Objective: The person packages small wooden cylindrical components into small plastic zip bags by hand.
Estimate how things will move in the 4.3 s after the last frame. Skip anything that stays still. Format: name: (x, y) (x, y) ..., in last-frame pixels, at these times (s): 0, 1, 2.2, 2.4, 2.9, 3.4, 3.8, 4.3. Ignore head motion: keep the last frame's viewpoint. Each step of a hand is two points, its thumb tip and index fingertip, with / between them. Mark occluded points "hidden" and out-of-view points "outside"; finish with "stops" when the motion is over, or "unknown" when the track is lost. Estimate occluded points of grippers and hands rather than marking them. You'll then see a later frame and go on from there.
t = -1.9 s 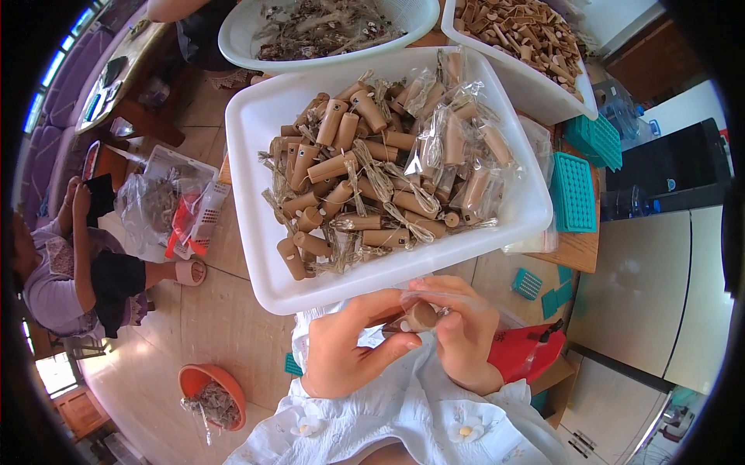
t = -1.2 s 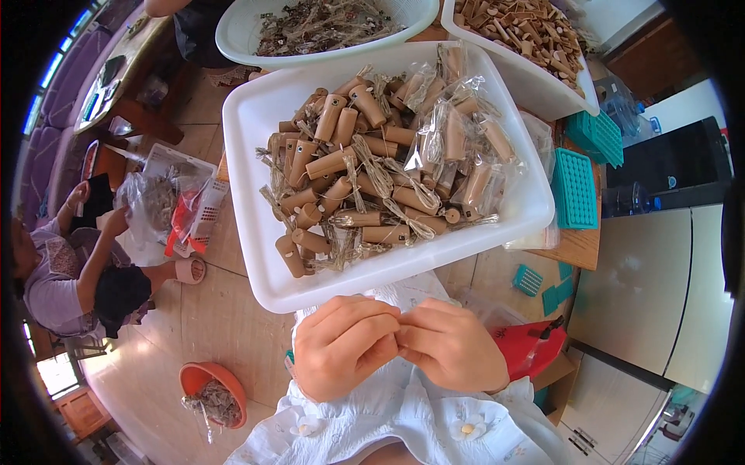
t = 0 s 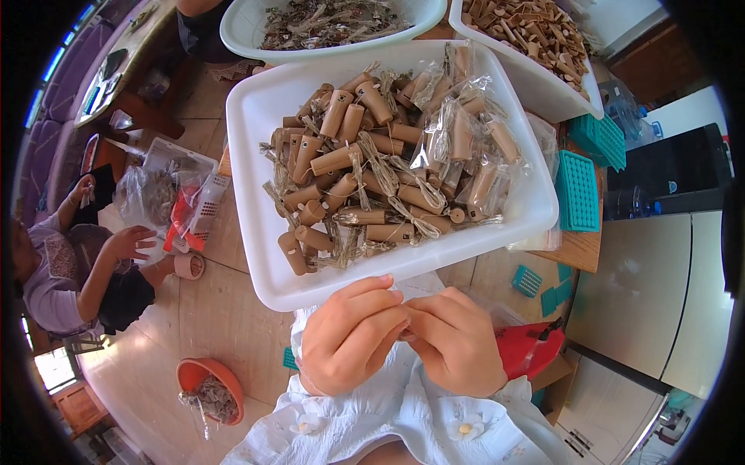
wooden cylinder with twine in a clear bag: (406, 334) (425, 337) (498, 138) stops
wooden cylinder with twine: (335, 159) (335, 159) (335, 159) (335, 159) (335, 159) (335, 159) (335, 159) (318, 168)
small clear plastic bag: hidden hidden hidden hidden (558, 226) (436, 335) (417, 343) (405, 363)
left hand: (406, 318)/(404, 308) (391, 324)/(398, 320) (422, 353)/(401, 342) (427, 362)/(417, 342) (434, 349)/(422, 334) (418, 355)/(459, 308) (401, 343)/(425, 327) (396, 366)/(400, 358)
right hand: (411, 334)/(405, 314) (463, 340)/(432, 330) (572, 222)/(592, 191) (533, 253)/(547, 226) (575, 249)/(566, 226) (481, 388)/(445, 353) (455, 294)/(436, 263) (338, 170)/(334, 158)

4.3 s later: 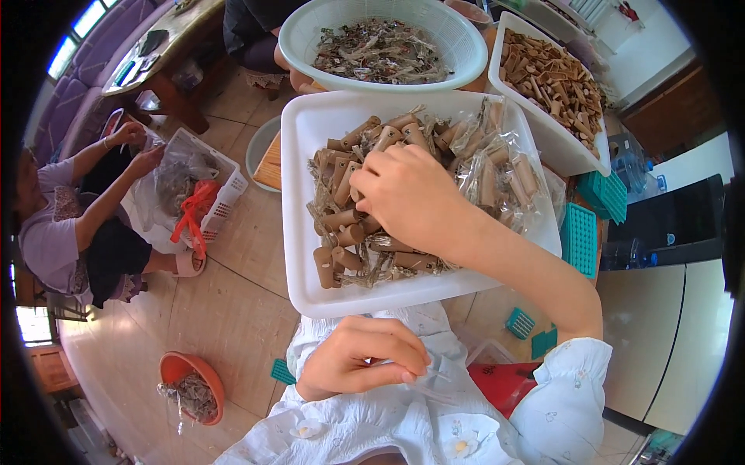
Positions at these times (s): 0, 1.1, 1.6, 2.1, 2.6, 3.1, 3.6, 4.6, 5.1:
wooden cylinder with twine: (359, 193) (423, 346) (493, 304) (489, 286) (489, 281) (471, 288) (453, 307) stops
left hand: (413, 377)/(418, 370) (432, 367)/(397, 334) (438, 367)/(420, 315) (434, 349)/(430, 324) (417, 341)/(414, 334) (388, 348)/(383, 345) (399, 407)/(394, 336) (422, 386)/(395, 352) (414, 383)/(394, 359)
right hand: (376, 198)/(375, 186) (437, 375)/(417, 331) (538, 300)/(487, 264) (537, 279)/(494, 247) (529, 295)/(507, 247) (505, 282)/(474, 252) (498, 294)/(449, 273) (492, 301)/(452, 282) (488, 318)/(466, 281)

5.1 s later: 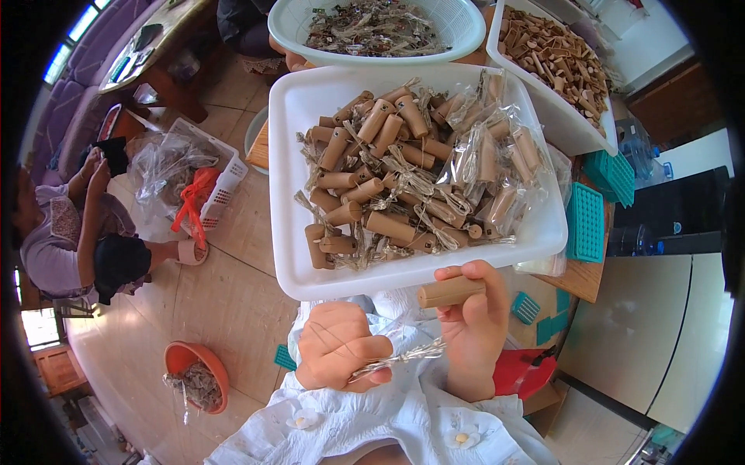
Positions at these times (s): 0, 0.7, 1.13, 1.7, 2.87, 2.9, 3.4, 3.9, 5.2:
wooden cylinder with twine: (451, 292) (439, 312) (541, 306) (530, 301) (462, 301) (463, 303) (465, 299) (450, 305) (426, 342)
small clear plastic bag: hidden hidden (421, 305) (403, 320) (418, 298) (418, 298) (445, 301) (448, 307) (435, 337)
left hand: (405, 374)/(385, 348) (426, 346)/(412, 335) (415, 328)/(392, 277) (412, 329)/(409, 279) (425, 338)/(409, 280) (424, 338)/(409, 280) (428, 340)/(419, 279) (433, 337)/(422, 276) (429, 376)/(416, 294)
right hand: (488, 303)/(464, 262) (437, 342)/(446, 299) (533, 347)/(573, 300) (497, 328)/(528, 320) (459, 323)/(481, 316) (461, 321)/(484, 310) (473, 317)/(478, 277) (461, 320)/(469, 273) (445, 349)/(433, 283)

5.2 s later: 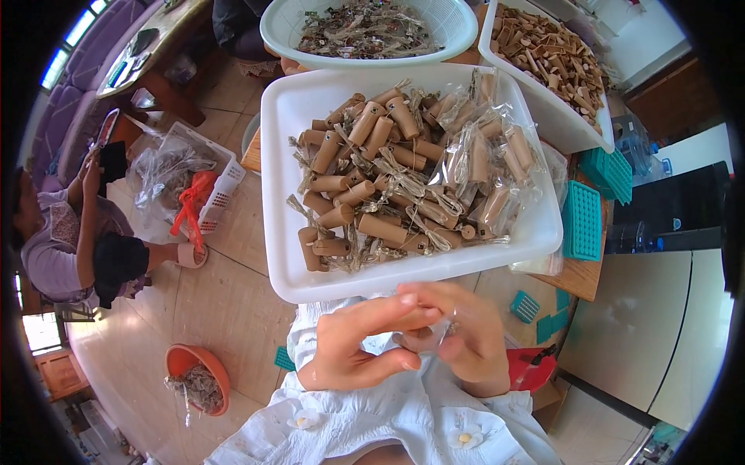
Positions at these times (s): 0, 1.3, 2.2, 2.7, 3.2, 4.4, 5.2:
wooden cylinder with twine: (421, 339) (472, 318) (447, 354) (512, 141) (504, 110) stops
small clear plastic bag: (431, 335) (467, 320) (456, 351) (512, 152) (505, 116) stops
small clear plastic bag: hidden hidden hidden hidden hidden (407, 363) (370, 379)
left hand: (425, 374)/(413, 292) (392, 329)/(384, 341) (428, 331)/(407, 326) (408, 354)/(397, 322) (403, 339)/(391, 324) (411, 365)/(452, 320) (367, 342)/(365, 339)
right hand: (441, 348)/(431, 282) (510, 320)/(462, 298) (481, 309)/(473, 332) (530, 189)/(544, 179) (536, 275)/(544, 256) (422, 374)/(407, 349) (394, 245)/(397, 217)

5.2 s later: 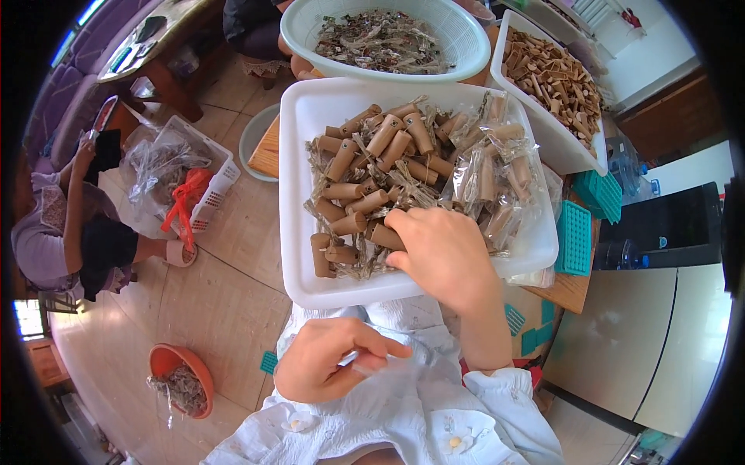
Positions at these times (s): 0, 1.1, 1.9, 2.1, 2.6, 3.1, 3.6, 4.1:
wooden cylinder with twine: (388, 237) (426, 241) (388, 275) (378, 278) (404, 243) (459, 253) (486, 278) (491, 277)
small clear plastic bag: (382, 384) (374, 369) (390, 358) (367, 363) (374, 353) (391, 294) (395, 283) (400, 281)
left hand: (378, 348)/(377, 346) (379, 341)/(390, 326) (382, 333)/(376, 293) (364, 337)/(347, 289) (367, 329)/(377, 296) (371, 313)/(359, 289) (382, 318)/(362, 286) (381, 316)/(368, 288)
right hand: (398, 256)/(403, 229) (430, 278)/(406, 222) (382, 318)/(397, 255) (375, 322)/(394, 256) (413, 281)/(420, 236) (460, 279)/(470, 244) (496, 291)/(493, 270) (492, 290)/(495, 269)

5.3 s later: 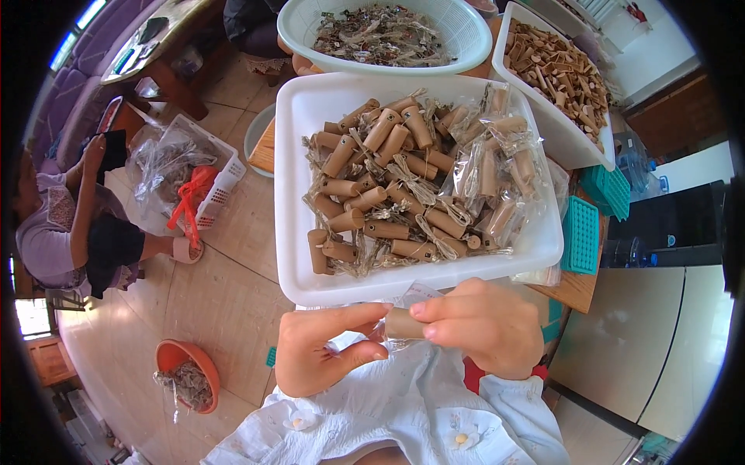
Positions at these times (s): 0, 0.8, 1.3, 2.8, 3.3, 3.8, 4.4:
wooden cylinder with twine: (406, 324) (402, 335) (403, 326) (431, 304) (440, 323) (449, 343) (433, 366)
small clear plastic bag: (407, 316) (405, 327) (415, 313) (436, 301) (405, 330) (453, 348) (435, 367)
left hand: (389, 355)/(384, 309) (413, 353)/(410, 294) (412, 350)/(403, 279) (400, 346)/(386, 304) (390, 325)/(404, 312) (317, 332)/(316, 341) (414, 351)/(403, 347)
right hand: (437, 338)/(430, 333) (421, 338)/(413, 329) (421, 353)/(427, 304) (452, 304)/(442, 287) (411, 341)/(409, 327) (474, 351)/(456, 330) (462, 359)/(425, 352)

